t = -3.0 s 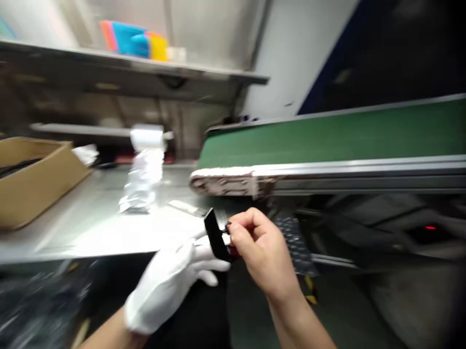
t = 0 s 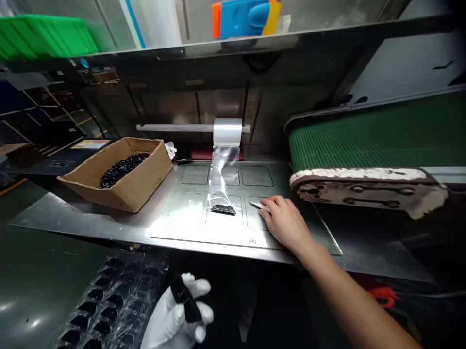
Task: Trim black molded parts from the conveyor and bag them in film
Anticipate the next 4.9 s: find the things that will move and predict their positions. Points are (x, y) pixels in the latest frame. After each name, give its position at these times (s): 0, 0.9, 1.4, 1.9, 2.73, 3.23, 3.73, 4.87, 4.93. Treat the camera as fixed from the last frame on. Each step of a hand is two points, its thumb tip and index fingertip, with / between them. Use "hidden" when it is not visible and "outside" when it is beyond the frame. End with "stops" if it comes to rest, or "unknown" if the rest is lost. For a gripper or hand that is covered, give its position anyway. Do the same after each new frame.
black molded plastic part: (186, 299) (269, 334) (273, 336) (269, 325) (297, 326) (287, 342) (265, 329) (260, 311) (261, 310)
white utility knife: (262, 207) (283, 326) (287, 333) (284, 344) (297, 305) (288, 306) hidden (282, 323) (282, 322)
left hand: (185, 297)/(188, 277) (270, 340)/(282, 304) (272, 339)/(285, 313) (270, 322)/(282, 308) (313, 342)/(309, 322) (300, 345)/(298, 337) (271, 335)/(273, 319) (271, 321)/(261, 296) (273, 323)/(261, 297)
right hand: (261, 206)/(259, 202) outside outside outside (324, 315)/(300, 292) (312, 313)/(296, 301) unknown

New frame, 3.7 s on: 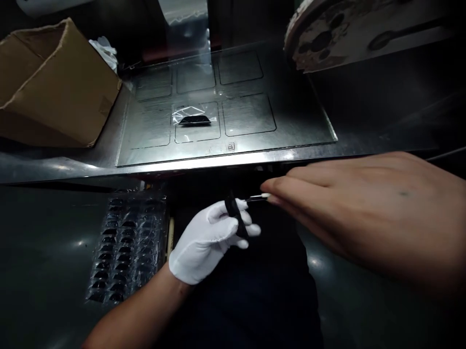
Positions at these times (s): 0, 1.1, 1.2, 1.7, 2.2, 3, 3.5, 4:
black molded plastic part: (237, 215) (235, 198) (236, 197) (246, 194) (259, 185) (299, 174) (238, 207) (231, 207)
white utility knife: hidden (261, 211) (261, 210) (268, 208) (285, 170) (308, 117) stops
red air blow gun: (367, 174) (367, 174) (367, 174) (367, 174) (367, 174) (368, 177) (334, 207) (306, 232)
left hand: (242, 218)/(247, 207) (241, 207)/(232, 189) (242, 208)/(232, 190) (248, 208)/(238, 189) (252, 202)/(246, 183) (280, 188)/(280, 180) (246, 197)/(244, 200) (240, 210)/(239, 207)

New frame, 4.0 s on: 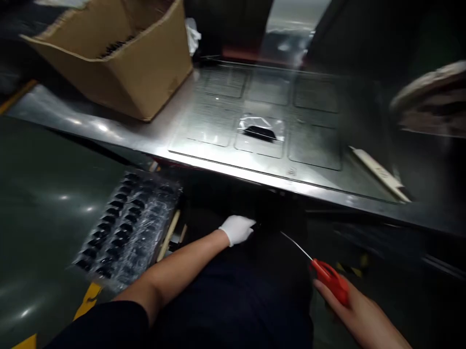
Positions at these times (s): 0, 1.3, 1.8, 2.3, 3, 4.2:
black molded plastic part: (256, 226) (284, 172) (279, 138) (266, 115) (270, 116) (270, 116)
film-covered black molded part: (260, 133) (260, 133) (260, 133) (260, 133) (260, 133) (270, 134)
white utility knife: (380, 174) (380, 174) (380, 174) (382, 172) (384, 169) (341, 138)
red air blow gun: (331, 281) outside hidden hidden hidden hidden
left hand: (259, 230)/(257, 226) (301, 186)/(290, 172) (296, 156)/(284, 137) (271, 145)/(273, 141) (261, 119)/(265, 106) (265, 125)/(269, 128)
right hand: (320, 293)/(320, 283) (303, 192)/(297, 185) (295, 151)/(297, 152) (277, 119)/(282, 124) (387, 177)/(383, 168) (372, 155)/(352, 137)

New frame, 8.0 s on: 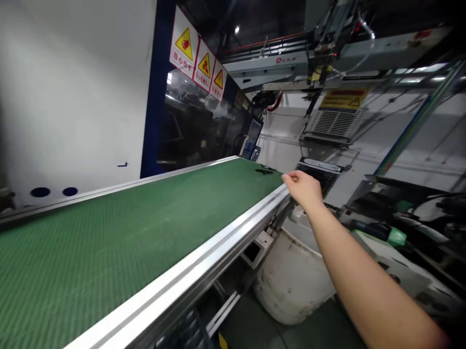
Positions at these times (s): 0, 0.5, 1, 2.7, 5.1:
black molded plastic part: (264, 171) (267, 161) hidden hidden hidden
right hand: (283, 175)/(287, 177) (270, 155)/(271, 161) unknown

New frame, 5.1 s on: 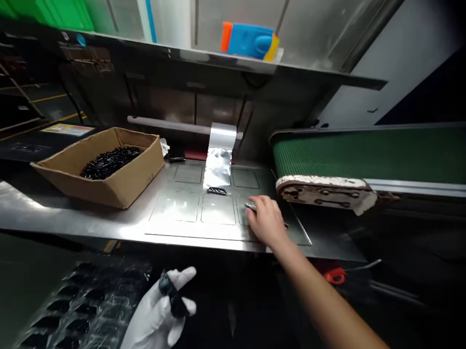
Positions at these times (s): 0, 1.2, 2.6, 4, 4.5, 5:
black molded plastic part: hidden (273, 333) (295, 326) (269, 313) (269, 306) (268, 301)
white utility knife: (253, 207) (275, 326) (301, 304) hidden hidden (284, 324)
right hand: (244, 206)/(243, 202) outside (311, 311)/(291, 291) unknown

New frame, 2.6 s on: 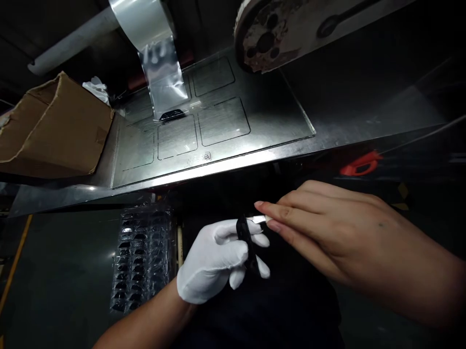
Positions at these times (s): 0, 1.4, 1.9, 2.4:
black molded plastic part: (247, 242) (223, 232) (225, 225) (225, 221)
white utility knife: (262, 219) hidden hidden (256, 236)
left hand: (251, 246)/(263, 229) (229, 236)/(233, 214) (228, 225)/(230, 208) (226, 221)/(230, 206)

